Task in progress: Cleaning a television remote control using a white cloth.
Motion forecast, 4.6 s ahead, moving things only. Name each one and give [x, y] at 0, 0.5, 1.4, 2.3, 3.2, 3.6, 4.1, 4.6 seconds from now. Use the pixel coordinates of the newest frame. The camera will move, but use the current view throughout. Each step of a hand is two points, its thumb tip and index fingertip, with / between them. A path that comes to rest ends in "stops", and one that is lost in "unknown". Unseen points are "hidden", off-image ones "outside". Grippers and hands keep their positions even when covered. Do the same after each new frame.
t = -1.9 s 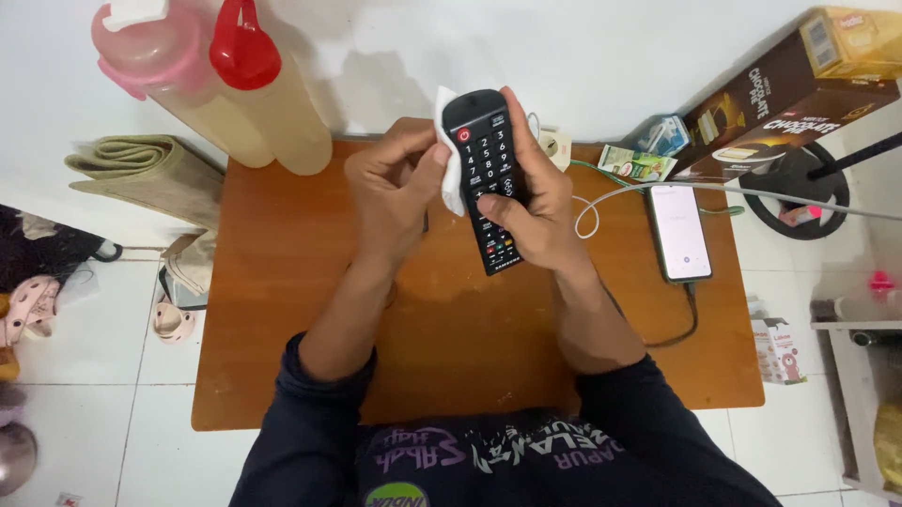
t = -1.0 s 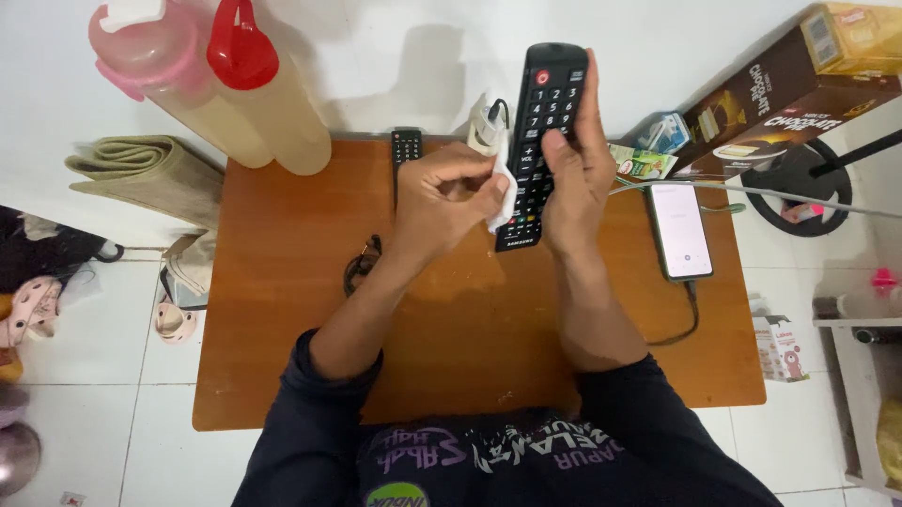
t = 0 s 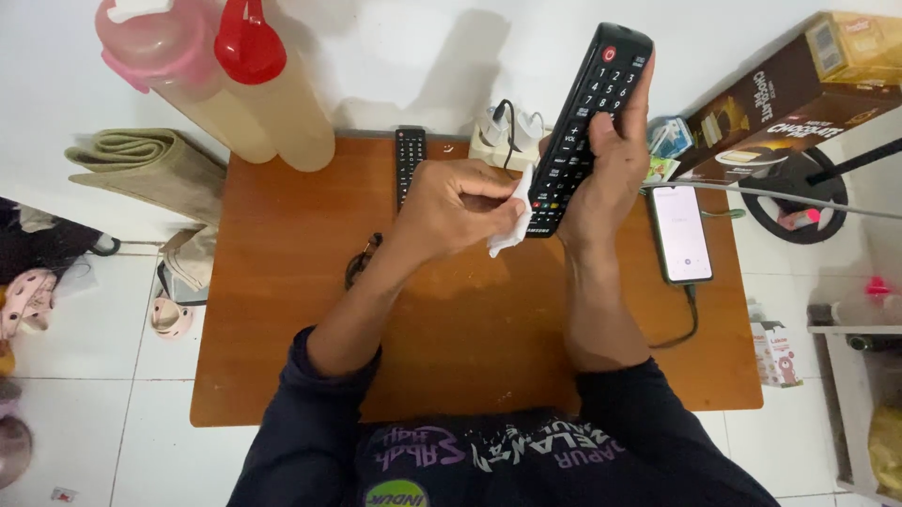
black Samsung TV remote: [582, 134] [532, 148] [486, 179] [590, 132] [579, 134] [586, 135] [596, 128] [549, 143]
white cloth: [513, 215] [496, 184] [444, 142] [519, 227] [501, 232] [505, 232] [513, 227] [502, 195]
left hand: [519, 213]/[519, 192] [497, 176]/[497, 157] [440, 134]/[443, 127] [525, 224]/[521, 211] [504, 233]/[503, 218] [507, 235]/[508, 217] [516, 227]/[519, 200] [504, 190]/[501, 171]
right hand: [603, 115]/[644, 58] [545, 128]/[583, 69] [491, 163]/[509, 90] [612, 106]/[649, 50] [603, 108]/[642, 49] [613, 106]/[644, 52] [627, 103]/[660, 44] [566, 115]/[611, 57]

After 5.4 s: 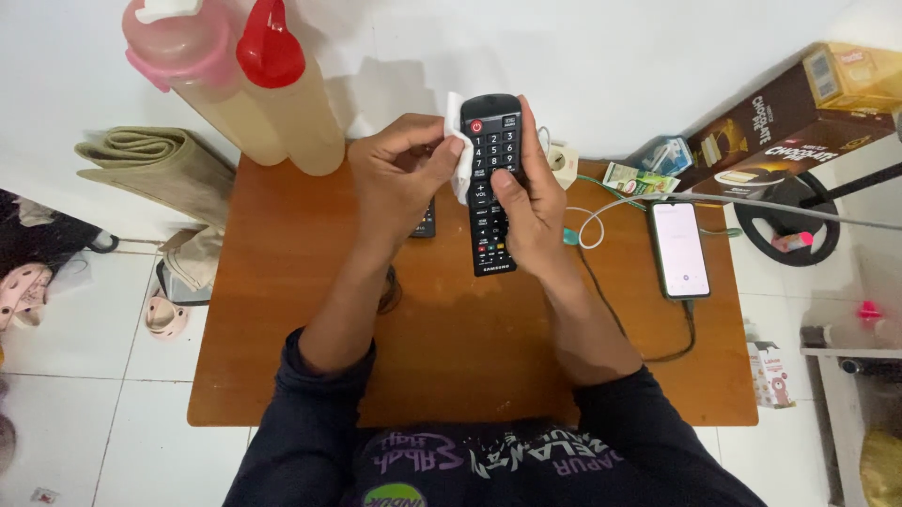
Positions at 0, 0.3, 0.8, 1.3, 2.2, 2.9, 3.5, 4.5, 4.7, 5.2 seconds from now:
black Samsung TV remote: [492, 186] [489, 187] [506, 184] [486, 200] [484, 183] [405, 167] [422, 133] [377, 137] [376, 138] [410, 153]
white cloth: [459, 146] [451, 142] [460, 154] [472, 142] [502, 138] [389, 113] [449, 143] [446, 226] [441, 234] [459, 203]
left hand: [458, 141]/[457, 128] [446, 136]/[448, 122] [453, 149]/[459, 133] [467, 153]/[475, 136] [508, 206]/[501, 120] [277, 108]/[364, 86] [358, 98]/[453, 104] [302, 85]/[389, 62] [304, 85]/[384, 62] [354, 98]/[427, 96]
right hand: [500, 167]/[526, 101] [493, 171]/[517, 103] [511, 187]/[516, 117] [455, 242]/[482, 133] [464, 206]/[536, 102] [425, 244]/[432, 167] [429, 218]/[470, 134] [448, 229]/[453, 214] [444, 232]/[448, 222] [455, 206]/[464, 209]

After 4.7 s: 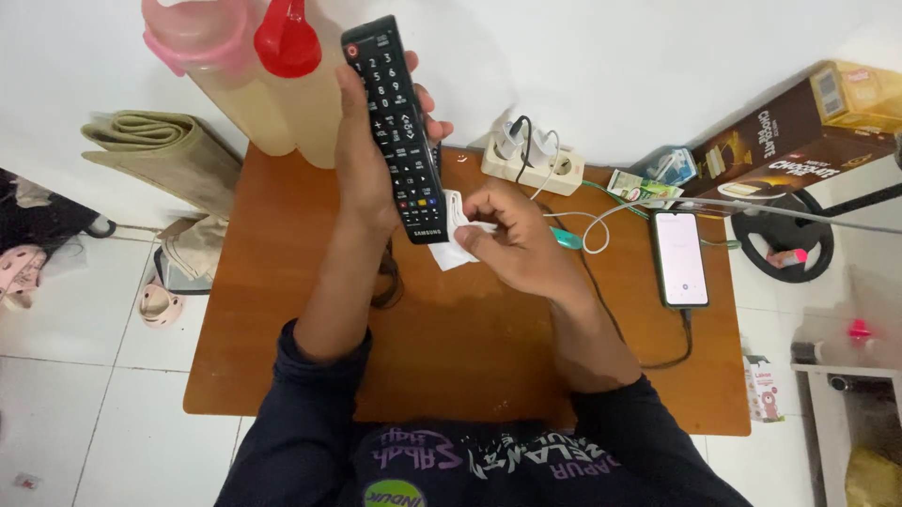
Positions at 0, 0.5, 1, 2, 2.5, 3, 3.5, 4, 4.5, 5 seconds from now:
black Samsung TV remote: [399, 134] [433, 151] [450, 159] [446, 158] [468, 172] [459, 167] [459, 159] [489, 183] [494, 190] [453, 161]
white cloth: [457, 234] [476, 204] [490, 191] [477, 221] [511, 164] [496, 184] [497, 198] [525, 190] [542, 173] [489, 199]
left hand: [333, 76]/[412, 58] [383, 92]/[452, 95] [413, 102]/[470, 126] [409, 97]/[467, 122] [440, 112]/[488, 142] [419, 104]/[485, 111] [427, 107]/[480, 129] [477, 132]/[522, 142] [492, 143]/[518, 169] [417, 102]/[479, 117]
right hand: [460, 232]/[465, 222] [472, 206]/[481, 209] [482, 196]/[493, 200] [471, 223]/[482, 212] [501, 156]/[503, 141] [488, 194]/[500, 188] [489, 203]/[501, 203] [519, 186]/[532, 192] [536, 166]/[547, 173] [483, 198]/[499, 208]

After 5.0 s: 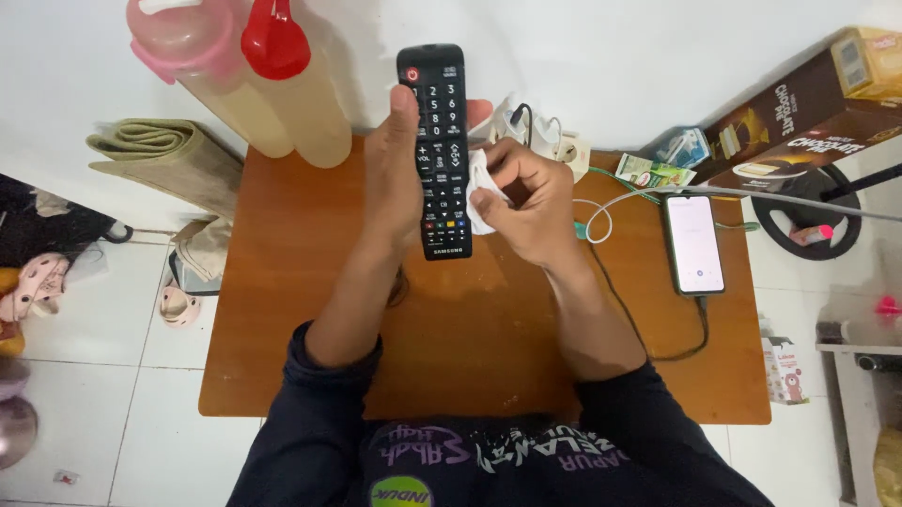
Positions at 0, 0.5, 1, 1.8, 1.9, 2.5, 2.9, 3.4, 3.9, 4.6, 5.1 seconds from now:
black Samsung TV remote: [440, 155] [468, 172] [491, 186] [476, 174] [473, 167] [445, 151] [408, 142] [465, 169] [490, 179] [507, 191] [503, 186]
white cloth: [481, 192] [503, 191] [537, 168] [540, 155] [538, 153] [486, 177] [484, 223] [506, 198] [525, 177] [555, 146] [549, 148]
left hand: [397, 98]/[465, 108] [451, 117]/[508, 119] [483, 128]/[510, 172] [450, 111]/[501, 139] [441, 105]/[496, 141] [392, 100]/[454, 104] [341, 95]/[414, 84] [422, 109]/[483, 126] [467, 128]/[520, 147] [494, 135]/[529, 128] [487, 133]/[525, 140]
right hand: [475, 191]/[491, 200] [497, 183]/[509, 190] [537, 158]/[549, 169] [551, 158]/[563, 160] [555, 159]/[567, 160] [481, 179]/[492, 180] [481, 230]/[495, 222] [497, 197]/[512, 198] [518, 168]/[528, 172] [556, 134]/[560, 125] [550, 139]/[549, 125]

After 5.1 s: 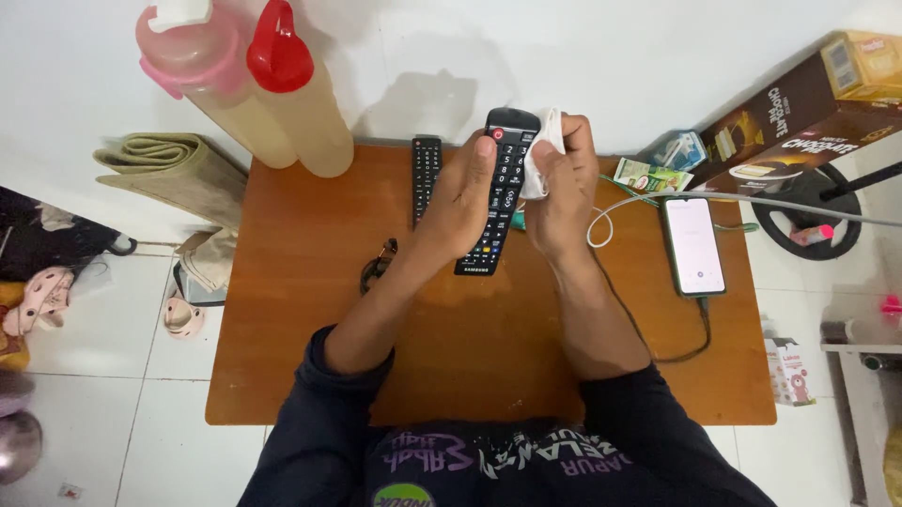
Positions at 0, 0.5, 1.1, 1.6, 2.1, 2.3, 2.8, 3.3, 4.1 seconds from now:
black Samsung TV remote: [498, 192] [441, 164] [414, 154] [462, 172] [416, 154] [439, 161] [495, 190] [438, 158] [422, 148]
white cloth: [543, 154] [484, 192] [474, 216] [499, 179] [477, 226] [483, 208] [537, 153] [474, 178] [460, 167]
left hand: [481, 140]/[519, 146] [393, 114]/[454, 120] [349, 99]/[416, 80] [420, 113]/[479, 134] [351, 97]/[415, 78] [388, 103]/[453, 107] [479, 134]/[521, 145] [380, 111]/[442, 97] [413, 102]/[413, 79]
right hand: [543, 145]/[542, 131] [475, 192]/[484, 188] [464, 217]/[473, 213] [489, 176]/[493, 173] [469, 228]/[477, 220] [473, 209]/[481, 203] [533, 138]/[522, 136] [475, 168]/[464, 163] [436, 208]/[460, 123]

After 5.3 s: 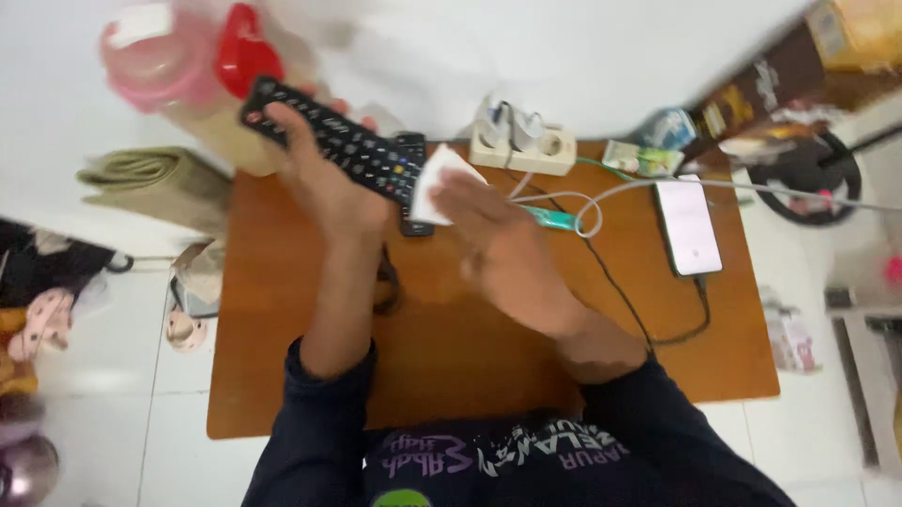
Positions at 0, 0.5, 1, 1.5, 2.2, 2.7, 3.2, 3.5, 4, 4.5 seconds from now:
black Samsung TV remote: [338, 142] [437, 155] [482, 204] [476, 189] [469, 203] [476, 196] [485, 182] [469, 212] [469, 203] [477, 189]
white cloth: [441, 184] [508, 146] [494, 128] [516, 126] [471, 146] [480, 147] [496, 130] [460, 153] [469, 143] [490, 133]
left hand: [276, 114]/[301, 94] [373, 105]/[444, 115] [476, 145]/[501, 132] [468, 149]/[494, 121] [466, 161]/[493, 138] [474, 164]/[497, 146] [476, 156]/[496, 129] [472, 183]/[489, 157] [468, 160]/[491, 161] [473, 151]/[497, 134]
right hand: [479, 252]/[434, 195] [526, 178]/[524, 148] [498, 147]/[500, 107] [532, 136]/[522, 110] [485, 172]/[475, 136] [497, 170]/[482, 132] [507, 147]/[495, 110] [469, 188]/[458, 147] [483, 171]/[471, 129] [502, 155]/[491, 119]

